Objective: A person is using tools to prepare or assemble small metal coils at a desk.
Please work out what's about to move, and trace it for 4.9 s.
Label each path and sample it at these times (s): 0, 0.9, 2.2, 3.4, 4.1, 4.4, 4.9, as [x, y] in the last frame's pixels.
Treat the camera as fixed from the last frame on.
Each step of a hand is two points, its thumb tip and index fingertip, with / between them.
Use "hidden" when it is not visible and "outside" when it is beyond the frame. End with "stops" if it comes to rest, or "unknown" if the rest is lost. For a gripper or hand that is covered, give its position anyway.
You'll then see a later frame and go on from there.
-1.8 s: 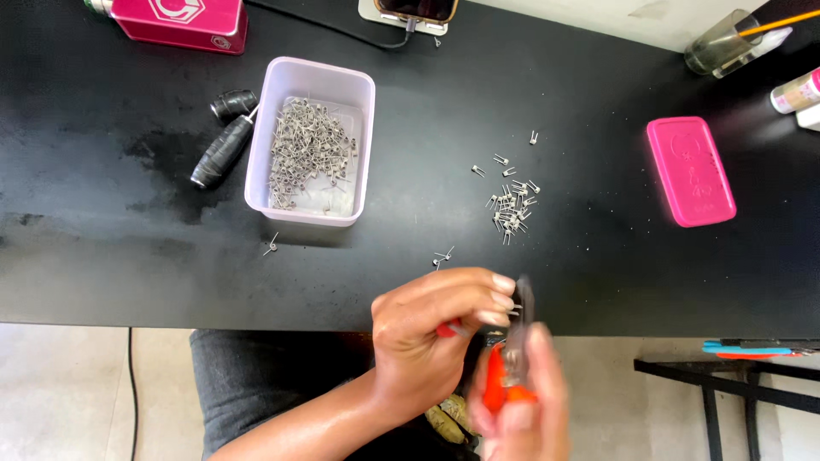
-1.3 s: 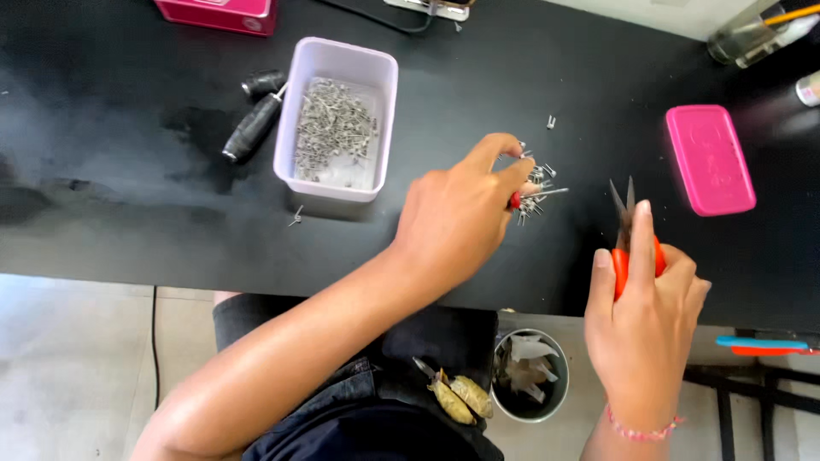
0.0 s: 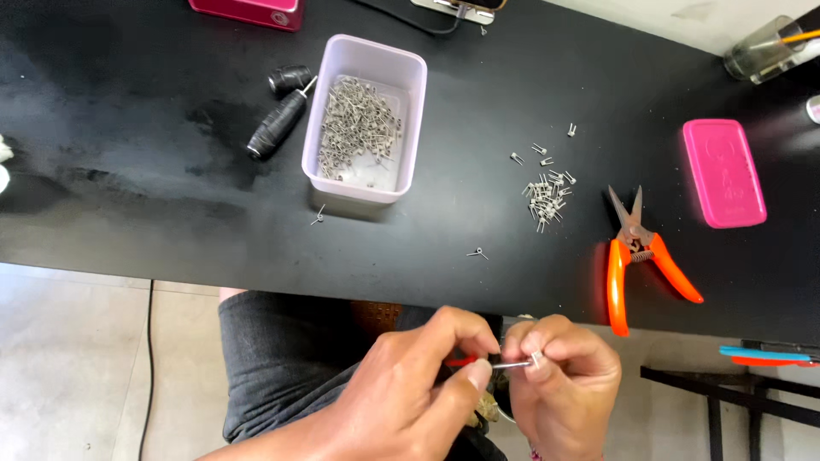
pliers with yellowish taped handles: [486, 407] hidden [524, 373] [517, 372] [519, 389] stops
small red and black screwdriver: [471, 364] [471, 335] [471, 314] [479, 314] [485, 323] [485, 319] [483, 317]
small metal coil: [536, 361] [497, 336] [488, 306] [480, 308] [479, 314] stops
left hand: [481, 370]/[486, 352] [490, 332]/[498, 335] [483, 312]/[490, 315] [468, 316]/[487, 311] [472, 323]/[490, 326] [468, 323]/[488, 320] [467, 317]/[487, 320]
right hand: [531, 365]/[547, 357] [447, 391]/[445, 368] [524, 385]/[540, 380] [519, 385]/[536, 386] [538, 395]/[545, 388] [529, 397]/[540, 388] [522, 396]/[535, 387]

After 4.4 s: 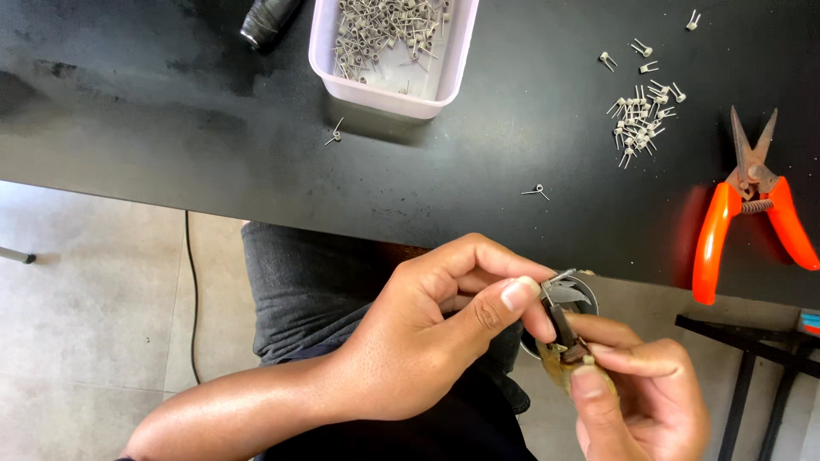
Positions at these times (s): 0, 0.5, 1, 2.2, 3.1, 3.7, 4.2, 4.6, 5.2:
pliers with yellowish taped handles: [571, 352] [567, 352] [575, 355] [570, 357] [580, 365] [588, 367] [589, 357] [584, 364] [591, 366]
small red and black screwdriver: [545, 284] [541, 280] [542, 263] [532, 266] [538, 304] [514, 317] [527, 277] [518, 302] [522, 303]
small metal coil: [546, 287] [545, 283] [548, 262] [529, 268] [543, 303] [559, 313] [551, 284] [562, 296] [572, 294]
left hand: [522, 290]/[547, 285] [520, 280]/[545, 284] [542, 270]/[542, 253] [494, 262]/[526, 260] [523, 310]/[549, 304] [558, 346]/[557, 302] [536, 299]/[548, 271] [556, 331]/[562, 288] [566, 332]/[568, 286]
right hand: [585, 376]/[599, 367] [574, 372]/[592, 363] [573, 374]/[598, 375] [570, 380]/[589, 373] [581, 381]/[605, 374] [592, 389]/[613, 381] [592, 375]/[613, 370] [589, 385]/[615, 377] [596, 384]/[617, 379]

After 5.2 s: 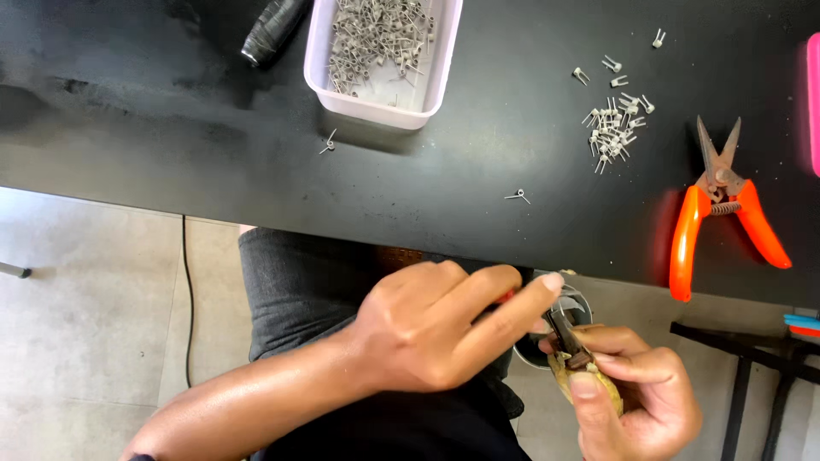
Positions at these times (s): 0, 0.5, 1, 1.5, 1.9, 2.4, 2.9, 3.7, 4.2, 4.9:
pliers with yellowish taped handles: [577, 360] [582, 350] [567, 346] [598, 359] [607, 401] [595, 394] [609, 383] [551, 390] [535, 362] [534, 326]
small red and black screwdriver: [506, 296] [488, 296] [481, 292] [484, 318] [553, 387] [548, 373] [530, 375] [470, 329] [483, 296] [483, 288]
small metal coil: [555, 289] [549, 292] [549, 296] [548, 338] [560, 408] [504, 373] [507, 377] [541, 363] [555, 314] [557, 299]
left hand: [545, 321]/[547, 279] [539, 296]/[539, 280] [535, 292]/[535, 293] [541, 342]/[537, 323] [545, 390]/[552, 383] [538, 368]/[533, 358] [519, 356]/[530, 364] [527, 341]/[514, 354] [535, 293]/[517, 312] [544, 280]/[533, 298]
right hand: [581, 377]/[602, 372] [581, 385]/[603, 378] [581, 383]/[604, 381] [601, 402]/[611, 389] [559, 396]/[555, 368] [538, 396]/[524, 353] [567, 396]/[553, 360] [590, 435]/[588, 413] [574, 419]/[598, 400] [571, 385]/[594, 387]

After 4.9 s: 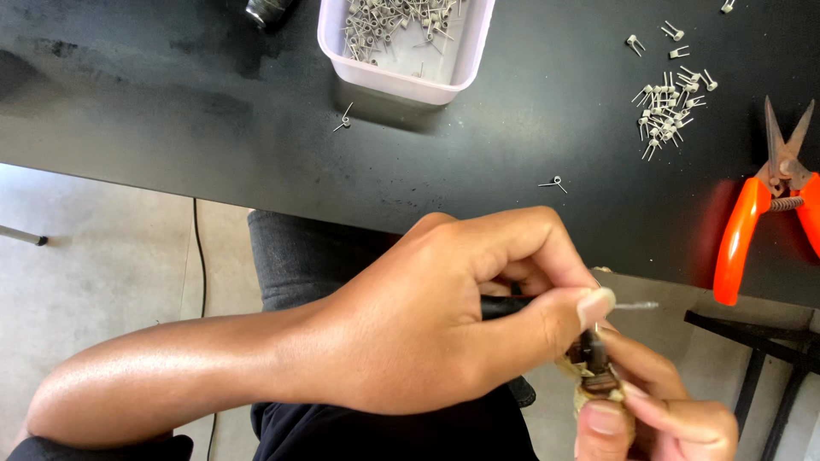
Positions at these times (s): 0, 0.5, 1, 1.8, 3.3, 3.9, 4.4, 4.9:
orange-handled snips: [784, 188] [784, 188] [784, 188] [784, 188] [784, 188] [784, 188] [679, 295] [641, 291]
pliers with yellowish taped handles: [597, 378] [596, 387] [630, 430] hidden [568, 364] [508, 335] stops
small red and black screwdriver: [519, 306] [528, 313] [481, 380] [516, 401] [474, 400] [513, 359] [630, 257] [623, 240]
small metal coil: [598, 314] [595, 322] [583, 363] [562, 433] [540, 436] [594, 347] [709, 249] [703, 227]
left hand: [598, 304]/[579, 321] [590, 317]/[570, 331] [524, 439]/[563, 391] outside/[587, 437] [526, 442]/[554, 423] [607, 364]/[605, 357] [731, 242]/[738, 250] [700, 211]/[723, 234]
right hand: [604, 403]/[630, 406] [612, 413]/[639, 396] [677, 449]/[678, 384] [549, 437]/[574, 444] [526, 356]/[532, 327] [783, 227]/outside [734, 331]/[757, 251] [663, 361]/[686, 275]

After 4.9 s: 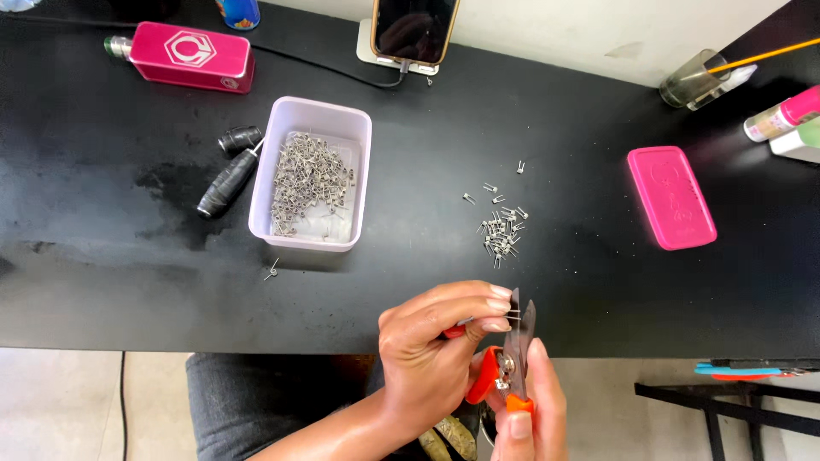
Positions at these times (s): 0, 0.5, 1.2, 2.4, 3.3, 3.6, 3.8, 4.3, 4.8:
orange-handled snips: [512, 368] [518, 371] [587, 283] [594, 286] stops
small red and black screwdriver: [455, 330] [455, 326] [425, 337] hidden [400, 415] [392, 396] [402, 389] [420, 431] [419, 380]
small metal coil: [511, 314] [517, 312] hidden [439, 323] hidden hidden hidden hidden hidden
small metal coil: [436, 292] [436, 292] [436, 292] [436, 292] [437, 294] [481, 343] [491, 375] [499, 416] [451, 378]
left hand: [495, 305]/[502, 318] [500, 304]/[503, 314] [420, 325]/[426, 320] [429, 369]/[432, 363] [435, 396]/[446, 383] [433, 380]/[443, 368] [442, 387]/[447, 374] [433, 434]/[442, 426] [433, 378]/[435, 388]
right hand: [520, 418]/[532, 349] [527, 415]/[544, 337] [558, 303]/[588, 261] [464, 346]/[447, 333] [444, 293]/[440, 279] [480, 335]/[469, 334] [493, 376]/[485, 371] [488, 424]/[506, 417] [427, 423]/[422, 398]

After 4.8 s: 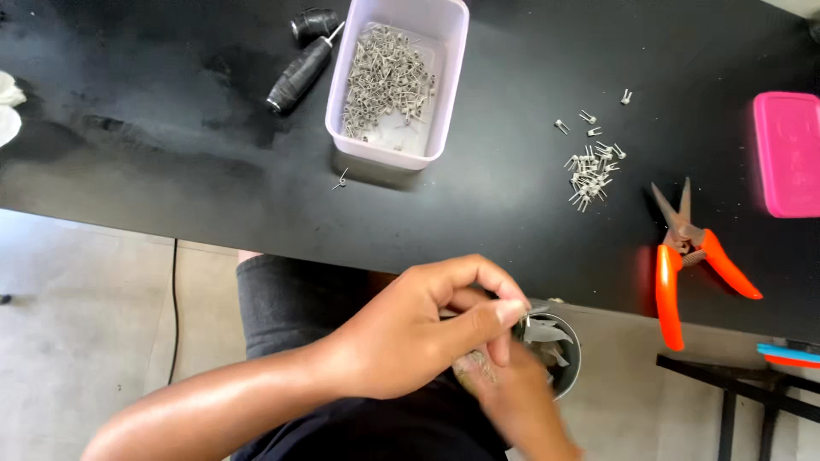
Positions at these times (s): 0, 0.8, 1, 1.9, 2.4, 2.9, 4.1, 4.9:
pliers with yellowish taped handles: [477, 368] [563, 362] [554, 357] [547, 359] [545, 365] [553, 370] [545, 372] [548, 378]
small red and black screwdriver: [500, 311] [494, 296] [502, 287] [492, 291] [503, 296] [503, 297] [500, 301] [505, 288]
small metal coil: [527, 315] [525, 294] [519, 289] [509, 296] [513, 302] [520, 302] [520, 308] [517, 290]
left hand: [518, 310]/[514, 321] [510, 290]/[515, 290] [503, 286]/[508, 290] [487, 291]/[489, 305] [489, 299]/[506, 300] [489, 293]/[515, 292] [496, 309]/[520, 300] [496, 288]/[505, 277]
right hand: [471, 357]/[468, 333] [569, 370]/[585, 366] [556, 369]/[577, 373] [556, 368]/[568, 365] [547, 373]/[562, 374] [548, 377]/[577, 377] [548, 380]/[560, 370] [540, 385]/[565, 387]

